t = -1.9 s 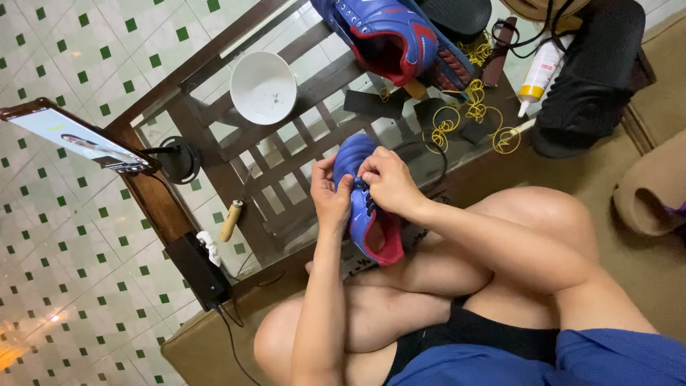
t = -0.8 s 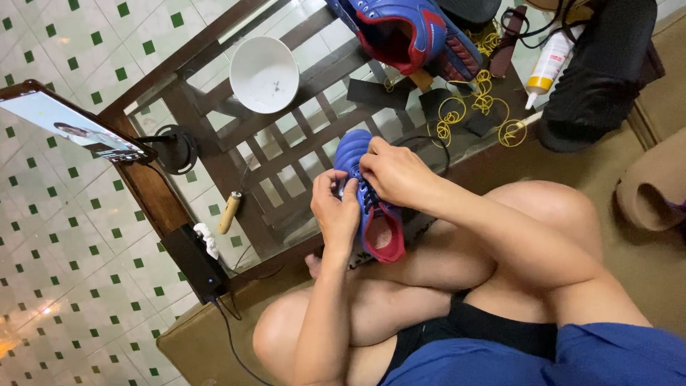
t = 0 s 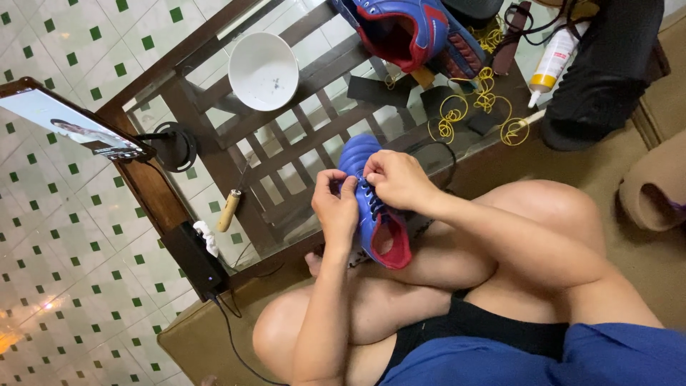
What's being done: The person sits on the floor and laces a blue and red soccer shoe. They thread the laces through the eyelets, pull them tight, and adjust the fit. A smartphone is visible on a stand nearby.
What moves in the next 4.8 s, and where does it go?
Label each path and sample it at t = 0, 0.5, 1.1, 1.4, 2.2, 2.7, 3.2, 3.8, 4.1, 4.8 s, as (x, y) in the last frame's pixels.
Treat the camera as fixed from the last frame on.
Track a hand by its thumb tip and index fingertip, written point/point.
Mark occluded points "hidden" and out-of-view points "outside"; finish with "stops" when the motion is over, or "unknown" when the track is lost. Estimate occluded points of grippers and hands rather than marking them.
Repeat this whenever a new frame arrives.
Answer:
blue and red soccer shoe with black laces: (374, 202) (376, 200) (362, 175) (356, 177) (361, 178) (365, 182) (366, 186) (367, 183) stops
black shoelace: (370, 193) (370, 195) (361, 173) (357, 176) (361, 176) (366, 176) (366, 180) (364, 178) (366, 174) (368, 173)
left hand: (351, 177)/(344, 176) (353, 180)/(349, 183) (338, 158)/(329, 162) (333, 154)/(325, 158) (342, 154)/(334, 156) (350, 156)/(337, 159) (349, 158)/(333, 161) (345, 155)/(338, 155) (365, 170)/(345, 159) (313, 165)/(313, 154)
right hand: (367, 177)/(370, 179) (370, 178)/(371, 181) (355, 155)/(354, 155) (347, 153)/(354, 155) (356, 153)/(364, 156) (360, 157)/(362, 158) (361, 160)/(363, 162) (361, 155)/(363, 159) (364, 157)/(369, 160) (374, 148)/(379, 146)

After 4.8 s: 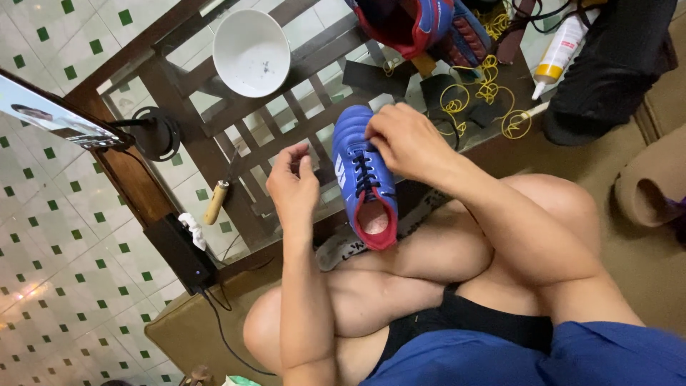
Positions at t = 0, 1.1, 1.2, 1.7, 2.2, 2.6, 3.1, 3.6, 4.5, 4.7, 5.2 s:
blue and red soccer shoe with black laces: (364, 175) (352, 161) (352, 161) (352, 161) (352, 161) (352, 161) (352, 161) (349, 150) (350, 174) (350, 177) (357, 165)
pair of gray insoles with black markings: (370, 240) (395, 248) (397, 253) (294, 342) (215, 262) (283, 204) (271, 200) (274, 213) stops
black shoelace: (364, 169) (357, 156) (357, 156) (357, 156) (357, 156) (357, 156) (357, 156) (353, 141) (350, 169) (352, 171) (359, 163)
left hand: (306, 159)/(306, 146) (391, 235)/(377, 229) (388, 247)/(381, 244) (323, 293)/(322, 291) (248, 228)/(265, 232) (243, 215)/(273, 202) (247, 206)/(227, 195) (345, 143)/(332, 137) (338, 151)/(320, 127) (331, 144)/(325, 132) (331, 144)/(324, 123)
right hand: (371, 141)/(375, 139) (428, 120)/(428, 117) (432, 117)/(432, 114) (434, 100)/(431, 101) (429, 94)/(424, 91) (420, 97)/(415, 95) (409, 109)/(407, 105) (369, 145)/(368, 141) (353, 146)/(358, 144) (351, 151)/(355, 151) (358, 143)/(361, 146)

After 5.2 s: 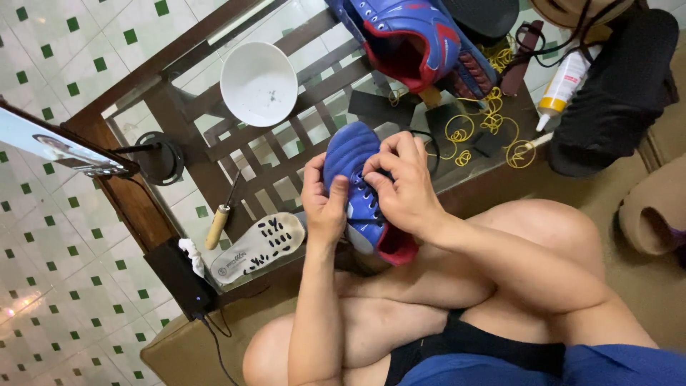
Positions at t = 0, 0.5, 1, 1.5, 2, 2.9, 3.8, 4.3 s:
blue and red soccer shoe with black laces: (364, 193) (371, 190) (368, 190) (369, 191) (373, 207) (376, 202) stops
black shoelace: (367, 193) (381, 186) (386, 190) (382, 189) (378, 201) (380, 199) (388, 201) (381, 200)
left hand: (339, 173)/(331, 151) (353, 173)/(335, 153) (350, 178)/(331, 155) (348, 174)/(331, 148) (356, 196)/(362, 173) (361, 180)/(365, 166) (366, 178)/(373, 158) (357, 182)/(362, 157)
right hand: (366, 172)/(369, 175) (373, 167)/(377, 175) (362, 168)/(367, 175) (361, 171)/(367, 175) (361, 190)/(370, 190) (366, 177)/(370, 181) (372, 178)/(373, 180) (364, 178)/(373, 178)

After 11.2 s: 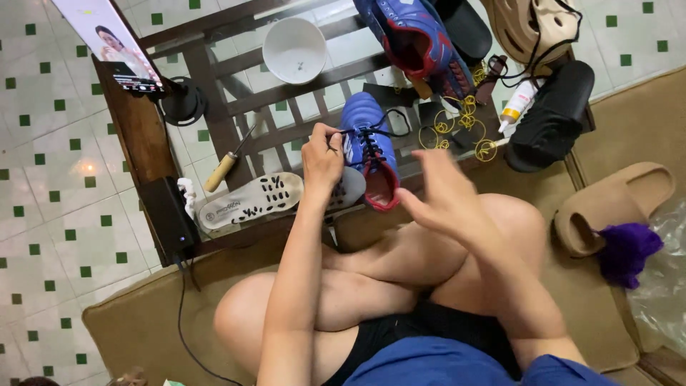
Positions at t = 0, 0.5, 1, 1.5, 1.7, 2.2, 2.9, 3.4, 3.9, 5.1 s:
blue and red soccer shoe with black laces: (370, 147) (372, 145) (370, 145) (382, 134) (379, 134) (379, 137) (370, 136) (361, 159) (356, 163) (356, 163)
unlaced blue and red soccer shoe: (408, 36) (408, 36) (408, 36) (408, 36) (408, 36) (408, 36) (408, 36) (408, 36) (398, 20) (369, 103)
black shoelace: (367, 137) (350, 126) (277, 153) (266, 178) (285, 163) (284, 148) (280, 159) (281, 172) (277, 191) (306, 151)
left hand: (335, 134)/(338, 133) (300, 125)/(305, 129) (161, 174)/(170, 176) (152, 188)/(163, 182) (190, 173)/(187, 171) (192, 197)/(201, 189) (205, 219)/(208, 215) (203, 228)/(202, 230) (176, 227)/(186, 219) (363, 142)/(359, 147)
right hand: (400, 194)/(412, 154) (391, 173)/(400, 157) (398, 173)/(401, 150) (406, 166)/(406, 136) (402, 164)/(405, 137) (395, 162)/(403, 140) (383, 155)/(392, 143) (376, 174)/(380, 151) (436, 95)/(430, 79) (406, 114)/(399, 88)

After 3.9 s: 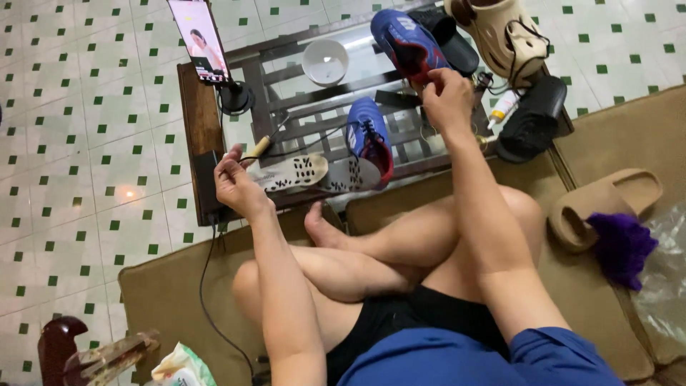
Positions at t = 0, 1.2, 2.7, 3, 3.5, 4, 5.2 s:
unlaced blue and red soccer shoe: (408, 46) (383, 105) (370, 108) (362, 114) (361, 118) (362, 113) (371, 130)
black shoelace: (304, 145) (330, 107) (323, 102) (324, 102) (331, 102) (325, 94) (444, 94)
left hand: (227, 159)/(235, 155) (372, 103)/(370, 109) (360, 104)/(366, 104) (358, 107)/(366, 104) (366, 114)/(367, 109) (367, 113)/(366, 113) (362, 131)/(366, 118)
right hand: (432, 85)/(428, 75) (408, 94)/(403, 74) (395, 91)/(392, 80) (386, 97)/(384, 88) (384, 98)/(383, 88) (370, 90)/(368, 97) (538, 57)/(534, 64)

